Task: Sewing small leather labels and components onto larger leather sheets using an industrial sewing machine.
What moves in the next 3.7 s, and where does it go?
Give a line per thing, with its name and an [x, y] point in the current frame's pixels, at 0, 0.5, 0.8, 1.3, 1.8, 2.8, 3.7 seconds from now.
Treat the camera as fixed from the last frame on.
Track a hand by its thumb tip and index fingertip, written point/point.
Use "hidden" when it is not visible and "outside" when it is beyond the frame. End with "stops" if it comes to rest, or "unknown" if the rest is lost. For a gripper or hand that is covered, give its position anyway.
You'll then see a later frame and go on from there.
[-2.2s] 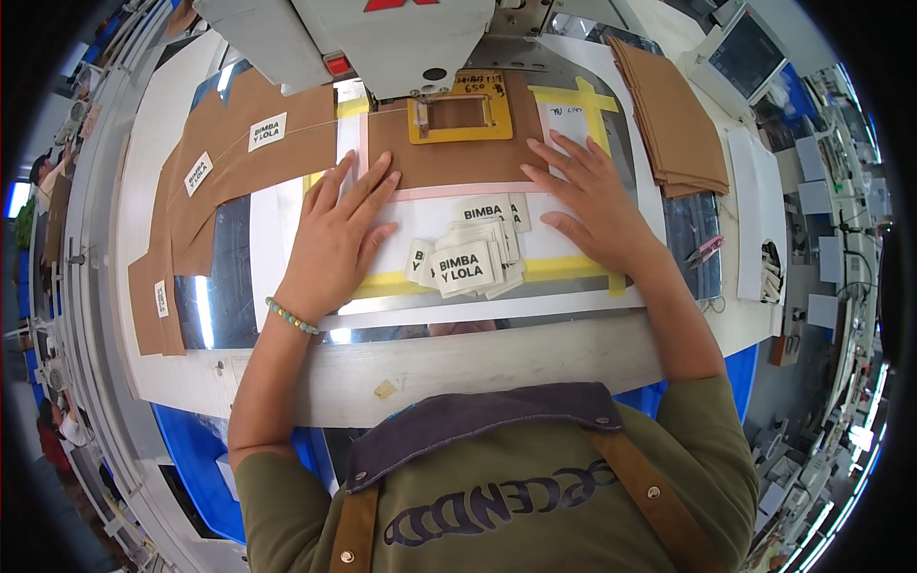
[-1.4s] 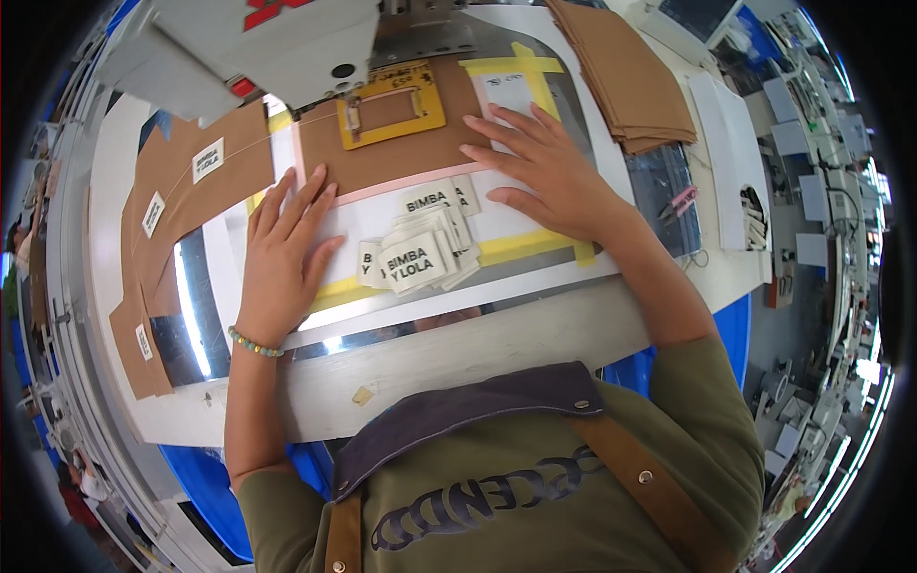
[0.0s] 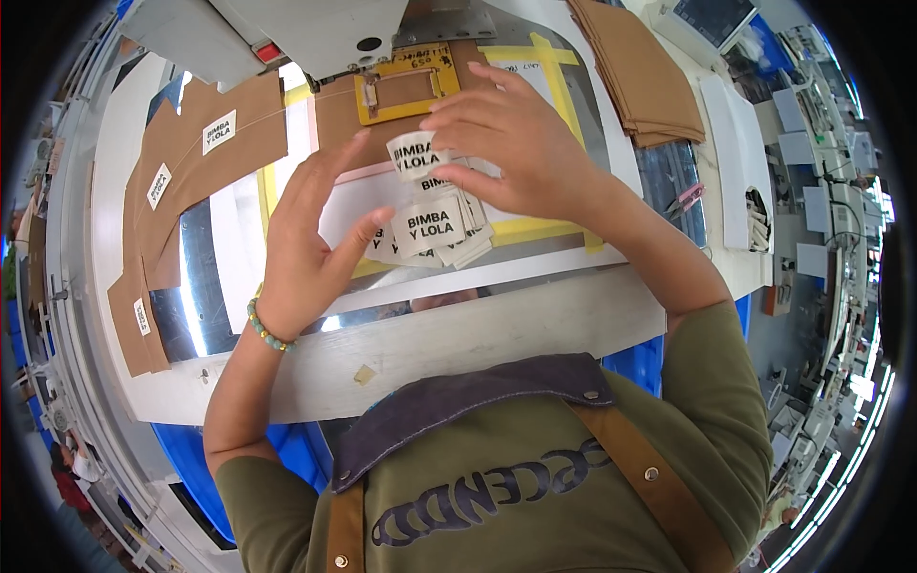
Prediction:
white BIMBA Y LOLA label: [415, 155] [404, 90] [404, 93] [396, 94] [394, 96] hidden [391, 78]
left hand: [386, 220]/[370, 145] [393, 157]/[396, 104] [393, 151]/[394, 103] [381, 146]/[383, 105] [357, 146]/[358, 99] [343, 154]/[336, 111] [353, 138]/[356, 94]
right hand: [441, 179]/[440, 151] [429, 98]/[423, 81] [445, 124]/[433, 97] [434, 115]/[405, 101] [434, 113]/[393, 103] [430, 101]/[399, 89] [518, 42]/[510, 30]

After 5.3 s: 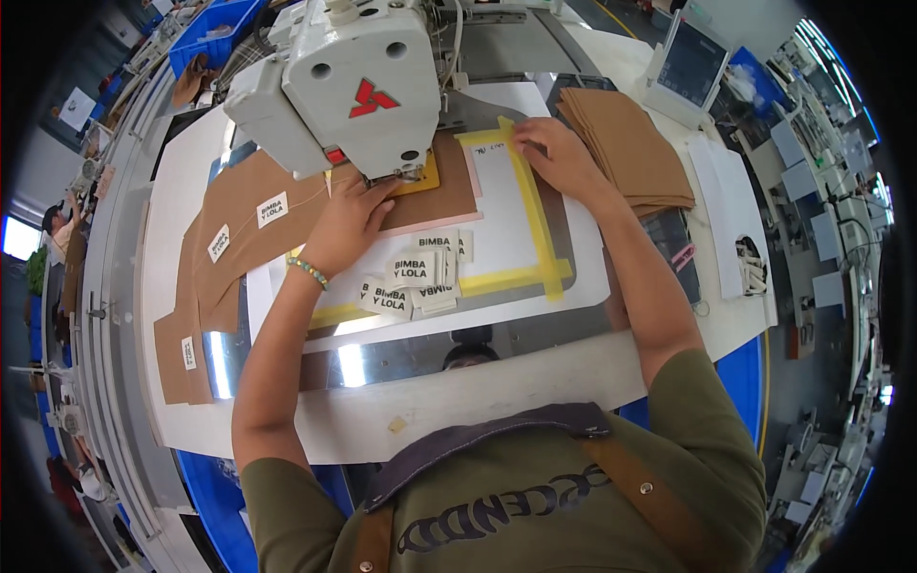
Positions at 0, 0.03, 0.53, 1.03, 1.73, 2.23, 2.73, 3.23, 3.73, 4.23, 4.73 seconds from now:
white BIMBA Y LOLA label: hidden hidden [396, 176] [396, 176] [432, 183] [287, 216] [323, 194] [319, 196] [306, 202] [289, 209] [289, 209]
brown leather sheet: [415, 193] [415, 193] [415, 193] [415, 193] [436, 201] [298, 214] [329, 204] [321, 204] [312, 200] [295, 216] [295, 216]
brown leather sheet: [633, 148] [633, 148] [633, 148] [633, 148] [633, 148] [633, 148] [633, 148] [631, 141] [602, 133] [464, 203] [436, 215]
brown leather sheet with sewn label: [272, 213] [272, 213] [272, 213] [272, 213] [272, 213] [237, 240] [243, 213] [216, 248] stops
right hand: [523, 148]/[518, 139] [522, 147]/[518, 138] [528, 139]/[520, 127] [578, 157]/[566, 143] [505, 234]/[503, 211] [571, 221]/[574, 207] [610, 187]/[617, 180] [622, 182]/[623, 181] [554, 189]/[550, 183] [470, 250]/[473, 234] [509, 228]/[497, 176]

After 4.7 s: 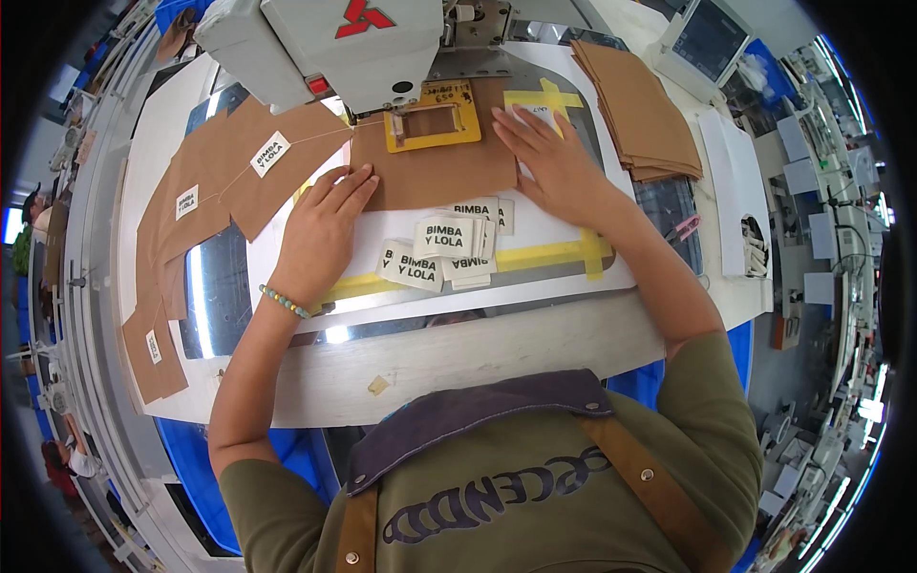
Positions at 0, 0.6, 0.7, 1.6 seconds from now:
left hand: [345, 214]/[369, 178] [376, 209]/[376, 166] [377, 197]/[371, 156] [372, 210]/[383, 181]
right hand: [508, 179]/[499, 124] [505, 209]/[498, 151] [494, 205]/[490, 142] [511, 176]/[502, 168]

